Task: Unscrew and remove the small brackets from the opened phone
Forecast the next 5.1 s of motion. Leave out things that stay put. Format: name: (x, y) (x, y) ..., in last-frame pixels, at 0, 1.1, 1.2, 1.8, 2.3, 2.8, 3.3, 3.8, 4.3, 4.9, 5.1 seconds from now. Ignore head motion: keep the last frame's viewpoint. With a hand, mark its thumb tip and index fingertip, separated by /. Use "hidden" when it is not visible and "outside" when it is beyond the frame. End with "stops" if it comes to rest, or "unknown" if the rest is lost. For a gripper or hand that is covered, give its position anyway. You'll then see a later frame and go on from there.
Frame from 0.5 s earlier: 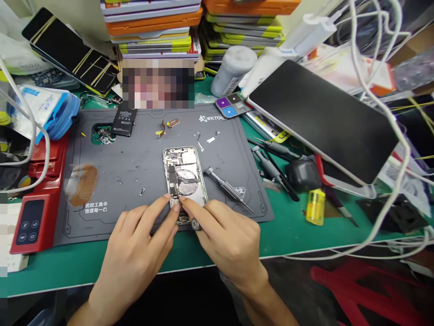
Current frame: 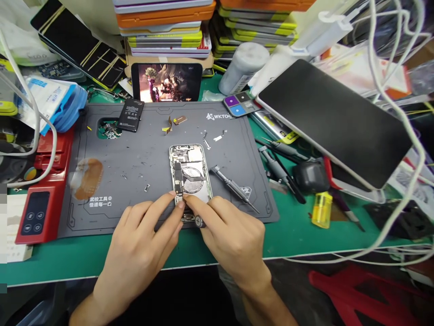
dark gray precision screwdriver: (197, 219) (198, 221) (198, 221) (232, 239) (309, 210) (197, 202) (126, 172) (182, 180) (215, 203) stops
left hand: (172, 222)/(182, 204) (173, 222)/(181, 206) (172, 222)/(181, 206) (171, 220)/(182, 205) (171, 225)/(181, 212) (140, 246)/(148, 268) (136, 245)/(145, 265) (138, 230)/(145, 243) (171, 225)/(174, 214) (167, 223)/(173, 221) (165, 222)/(173, 218)
right hand: (205, 202)/(187, 196) (204, 203)/(186, 196) (204, 203)/(186, 196) (217, 206)/(207, 200) (271, 207)/(348, 179) (168, 212)/(198, 194) (122, 177)/(115, 181) (182, 186)/(183, 156) (202, 206)/(226, 168) stops

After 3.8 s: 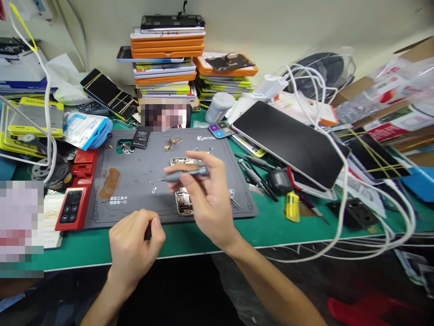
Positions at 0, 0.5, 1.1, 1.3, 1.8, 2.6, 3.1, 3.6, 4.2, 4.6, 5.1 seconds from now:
dark gray precision screwdriver: (184, 174) (208, 194) (209, 194) (209, 195) (207, 195) (274, 169) (249, 169) stops
silver precision screwdriver: (232, 197) (232, 197) (232, 197) (232, 197) (232, 197) (232, 197) (220, 186) (209, 199) stops
left hand: (153, 214)/(158, 227) (177, 216)/(179, 207) (173, 216)/(178, 213) (172, 214)/(178, 211) (172, 215)/(179, 210) (172, 215)/(177, 214) (173, 214)/(176, 215) (172, 213)/(176, 212) (171, 213)/(178, 209) (170, 214)/(177, 210) (170, 214)/(178, 206)
right hand: (185, 177)/(185, 158) (199, 198)/(213, 169) (200, 198)/(215, 169) (200, 198)/(215, 169) (199, 199)/(213, 170) (252, 177)/(269, 154) (220, 186)/(219, 181) (212, 198)/(225, 175) (209, 199)/(219, 174) (207, 199)/(216, 175) (214, 199)/(224, 172)

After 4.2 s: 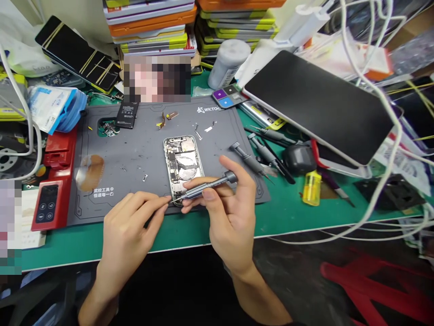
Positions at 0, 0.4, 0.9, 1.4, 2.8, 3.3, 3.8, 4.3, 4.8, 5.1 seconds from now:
silver precision screwdriver: (203, 188) (204, 187) (206, 187) (209, 185) (194, 186) (196, 185) (190, 181) (231, 160) (207, 174) (207, 174)
left hand: (161, 206)/(169, 201) (161, 206)/(169, 202) (161, 206)/(170, 197) (166, 203)/(174, 186) stops
right hand: (205, 190)/(218, 158) (203, 189)/(215, 160) (212, 189)/(225, 155) (197, 190)/(221, 165) (206, 189)/(203, 170) (203, 194)/(201, 174) (190, 191)/(187, 175) (221, 157)/(227, 137) (262, 150)/(255, 147) (270, 149)/(265, 150)

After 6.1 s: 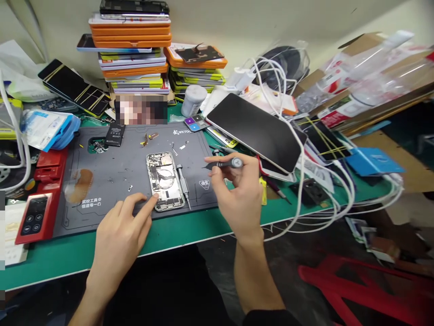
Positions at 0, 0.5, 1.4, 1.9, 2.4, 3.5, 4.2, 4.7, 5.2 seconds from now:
gray precision screwdriver with round cap: (224, 164) (174, 177) (110, 172) (111, 172) (160, 176) (155, 185) (158, 185) (160, 185) (160, 170)
left hand: (144, 210)/(154, 196) (137, 211)/(144, 208) (129, 214)/(136, 221) (130, 211)/(137, 211) (136, 212)/(136, 223) (142, 216)/(149, 212) (142, 220)/(150, 214) (143, 222)/(152, 214) (152, 215)/(155, 201)
right hand: (215, 169)/(218, 162) (177, 181)/(178, 169) (110, 176)/(95, 173) (109, 175)/(95, 174) (169, 169)/(175, 145) (164, 190)/(174, 160) (164, 187)/(172, 161) (166, 189)/(171, 160) (166, 188)/(183, 163)

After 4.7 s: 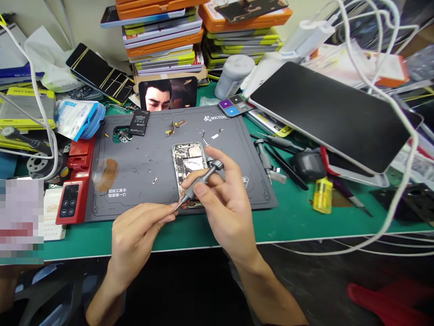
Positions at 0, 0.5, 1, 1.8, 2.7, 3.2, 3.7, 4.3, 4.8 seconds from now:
gray precision screwdriver with round cap: (199, 184) (213, 174) (194, 172) (184, 172) (190, 173) (192, 175) (268, 167) (260, 168) (261, 167)
left hand: (167, 216)/(179, 210) (177, 209)/(181, 194) (177, 208)/(180, 195) (176, 208)/(180, 197) (175, 208)/(179, 197) (175, 207)/(180, 195) (175, 207)/(181, 193) (126, 180)/(126, 176) (129, 174)/(129, 171)
right hand: (197, 184)/(204, 150) (196, 182)/(228, 155) (185, 182)/(197, 153) (188, 180)/(177, 154) (193, 176)/(179, 160) (194, 181)/(190, 161) (244, 172)/(292, 126) (245, 173)/(280, 139) (243, 176)/(280, 139)

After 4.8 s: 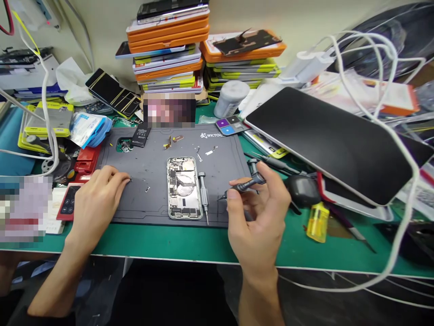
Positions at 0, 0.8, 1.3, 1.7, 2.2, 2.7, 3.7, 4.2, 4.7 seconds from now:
gray precision screwdriver with round cap: (242, 187) (243, 186) (245, 186) (247, 186) (246, 186) (193, 200) (167, 196) (200, 198) (195, 199)
left hand: (127, 181)/(128, 177) (136, 202)/(137, 200) (157, 206)/(158, 207) (168, 206)/(169, 204) (170, 208)/(171, 207) (122, 193)/(124, 197) (139, 203)/(137, 184) (167, 215)/(174, 210) (163, 220)/(174, 217)
right hand: (228, 193)/(258, 162) (228, 194)/(255, 163) (229, 193)/(257, 163) (228, 193)/(258, 162) (228, 193)/(260, 163) (187, 206)/(199, 188) (172, 201)/(172, 182) (209, 197)/(216, 174) (206, 196)/(207, 173)

